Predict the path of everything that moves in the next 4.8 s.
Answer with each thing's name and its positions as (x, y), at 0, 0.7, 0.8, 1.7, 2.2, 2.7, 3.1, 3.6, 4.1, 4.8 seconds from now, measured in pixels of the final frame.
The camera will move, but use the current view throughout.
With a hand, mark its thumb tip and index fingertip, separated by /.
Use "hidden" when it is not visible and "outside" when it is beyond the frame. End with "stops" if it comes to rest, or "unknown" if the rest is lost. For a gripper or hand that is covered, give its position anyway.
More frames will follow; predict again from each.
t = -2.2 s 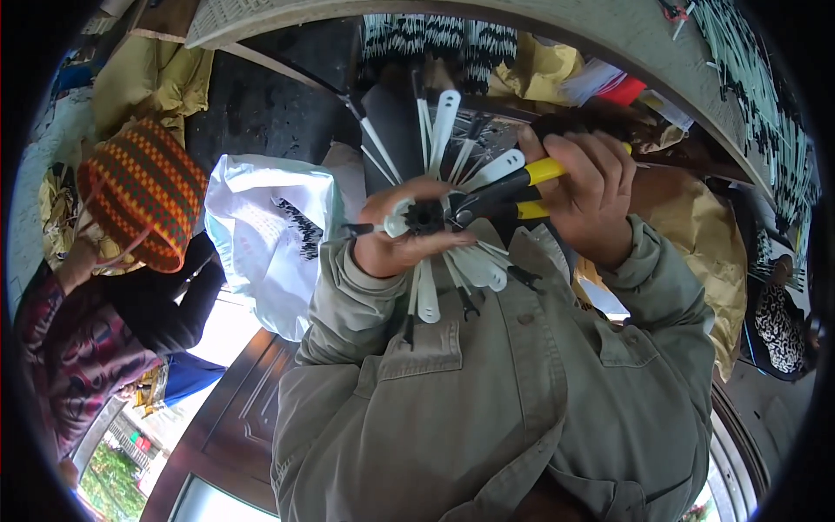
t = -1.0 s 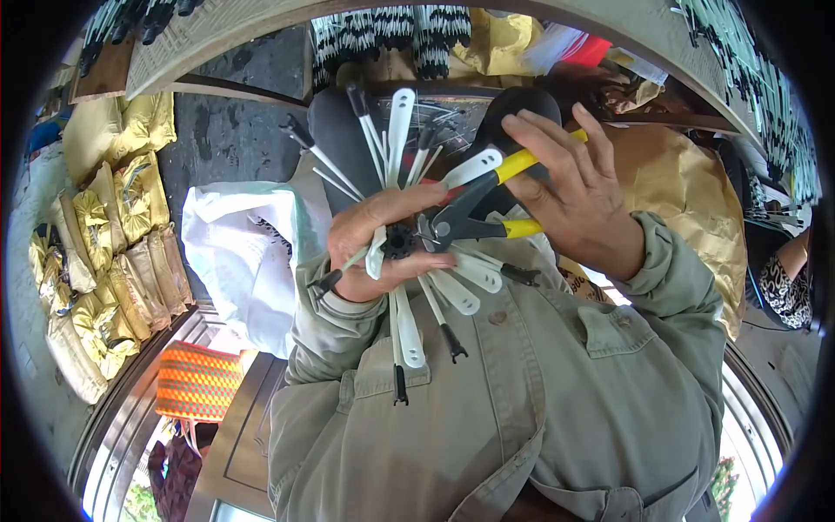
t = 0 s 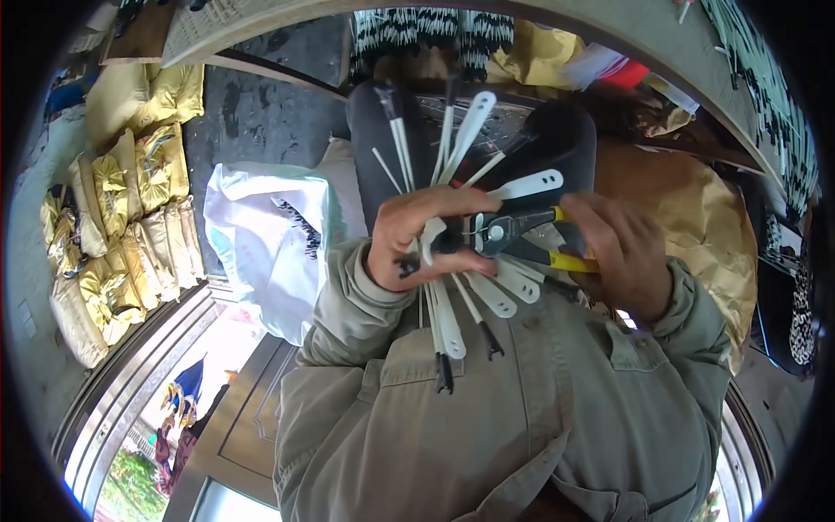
yellow-handled cutting pliers: (528, 236) (515, 224) (518, 220) (560, 227) (544, 168) outside outside outside outside outside
umbrella rib assembly with black hub: (446, 236) (437, 237) (437, 235) (446, 240) (425, 158) hidden hidden hidden hidden hidden
left hand: (489, 294)/(487, 206) (493, 273)/(477, 206) (493, 269)/(475, 202) (483, 289)/(494, 225) (473, 201)/(458, 132) unknown
right hand: (573, 296)/(546, 237) (558, 233)/(552, 207) (562, 229)/(560, 202) (600, 266)/(607, 225) (556, 214)/(566, 172) (632, 5)/(660, 3) (627, 7)/(655, 3) outside outside outside

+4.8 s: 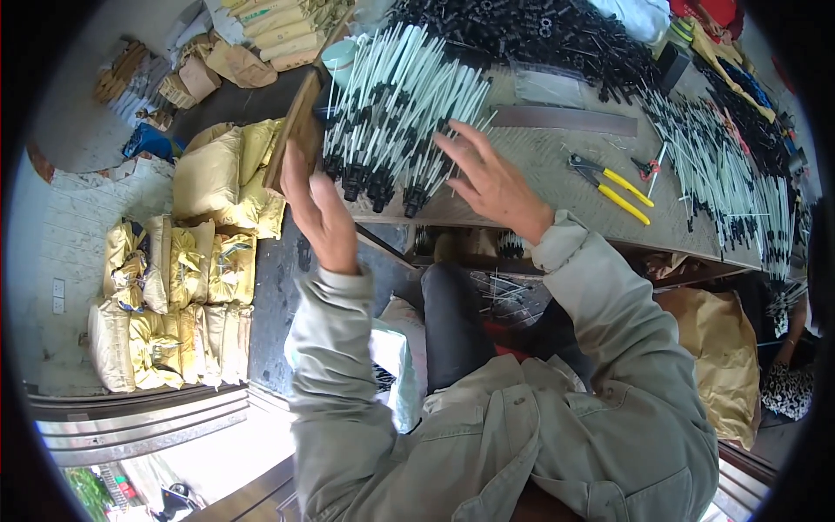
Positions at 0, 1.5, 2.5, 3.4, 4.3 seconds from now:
bunch of white ribs with black tips: hidden (704, 183) (747, 314) (617, 308) (534, 293)
left hand: (322, 165)/(302, 137) (498, 344)/(497, 338) (578, 269)/(587, 250) (557, 251)/(559, 236) (512, 259)/(525, 232)
right hand: (453, 185)/(438, 141) (693, 188)/(706, 190) (707, 352)/(698, 345) (623, 379)/(611, 371) (667, 209)/(660, 212)

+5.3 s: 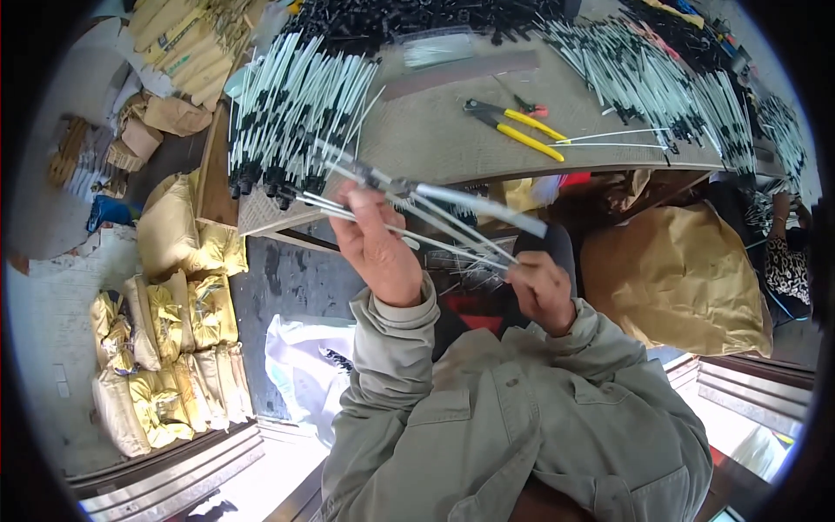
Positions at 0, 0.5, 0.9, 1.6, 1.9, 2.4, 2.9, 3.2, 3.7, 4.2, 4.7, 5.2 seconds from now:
bunch of white ribs with black tips: (411, 215) (418, 242) (388, 276) (510, 252) (500, 251) (481, 213) (488, 252) (495, 248) (508, 208) (466, 218) (465, 243) (519, 269)
left hand: (345, 203)/(356, 186) (332, 209)/(337, 207) (287, 284)/(304, 248) (504, 224)/(518, 242) (494, 224)/(514, 233) (452, 180)/(453, 168) (474, 253)/(492, 252) (504, 239)/(518, 237) (504, 179)/(520, 168) (428, 186)/(443, 182) (446, 220)/(460, 208) (524, 247)/(541, 250)
right hand: (509, 277)/(510, 272) (532, 288)/(534, 266) (625, 72)/(623, 72) (654, 56)/(651, 57) (675, 41)/(664, 36) (532, 232)/(534, 221) (614, 85)/(622, 90) (683, 47)/(685, 48) (591, 236)/(597, 225) (634, 79)/(635, 81) (629, 82)/(635, 81) (703, 74)/(707, 72)

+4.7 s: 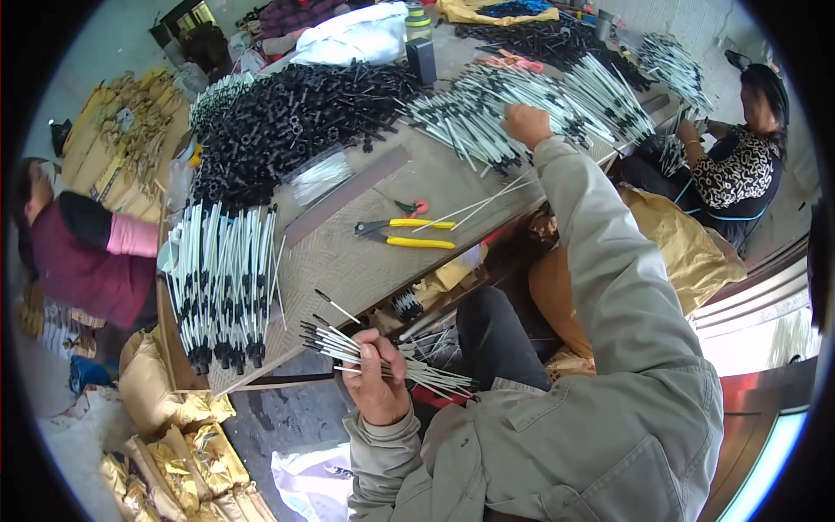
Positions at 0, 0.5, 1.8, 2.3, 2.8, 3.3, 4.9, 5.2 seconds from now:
bunch of white ribs with black tips: (385, 361) (445, 359) (401, 342) (434, 341) (422, 311) (389, 340) (381, 340) (376, 358)
left hand: (361, 350)/(370, 334) (442, 340)/(460, 335) (364, 347)/(375, 321) (429, 326)/(447, 323) (408, 292)/(421, 279) (368, 336)/(373, 316) (385, 325)/(384, 311) (409, 353)/(409, 333)
right hand: (503, 121)/(509, 116) (560, 81)/(564, 75) (486, 119)/(488, 117) (564, 90)/(556, 87) (489, 325)/(488, 305) (454, 121)/(465, 115) (450, 312)/(444, 297) (405, 233)/(400, 210)

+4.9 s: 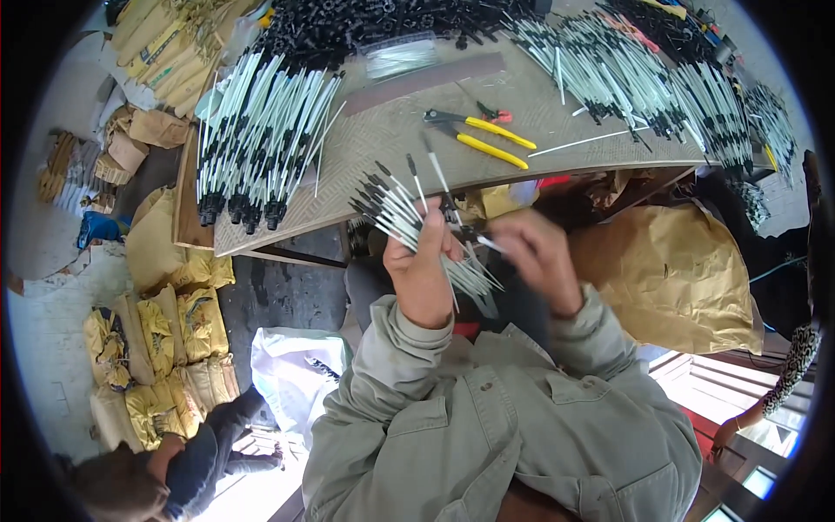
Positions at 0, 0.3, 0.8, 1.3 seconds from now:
yellow-handled cutting pliers: (474, 134) (467, 125) (493, 127) (493, 127)
bunch of white ribs with black tips: (424, 235) (416, 250) (445, 246) (479, 284)
left hand: (436, 219)/(439, 204) (456, 257)/(463, 234) (475, 277)/(480, 260) (502, 320)/(514, 295)
right hand: (503, 234)/(504, 215) (480, 138)/(483, 115) (460, 270)/(461, 244) (540, 218)/(505, 184)

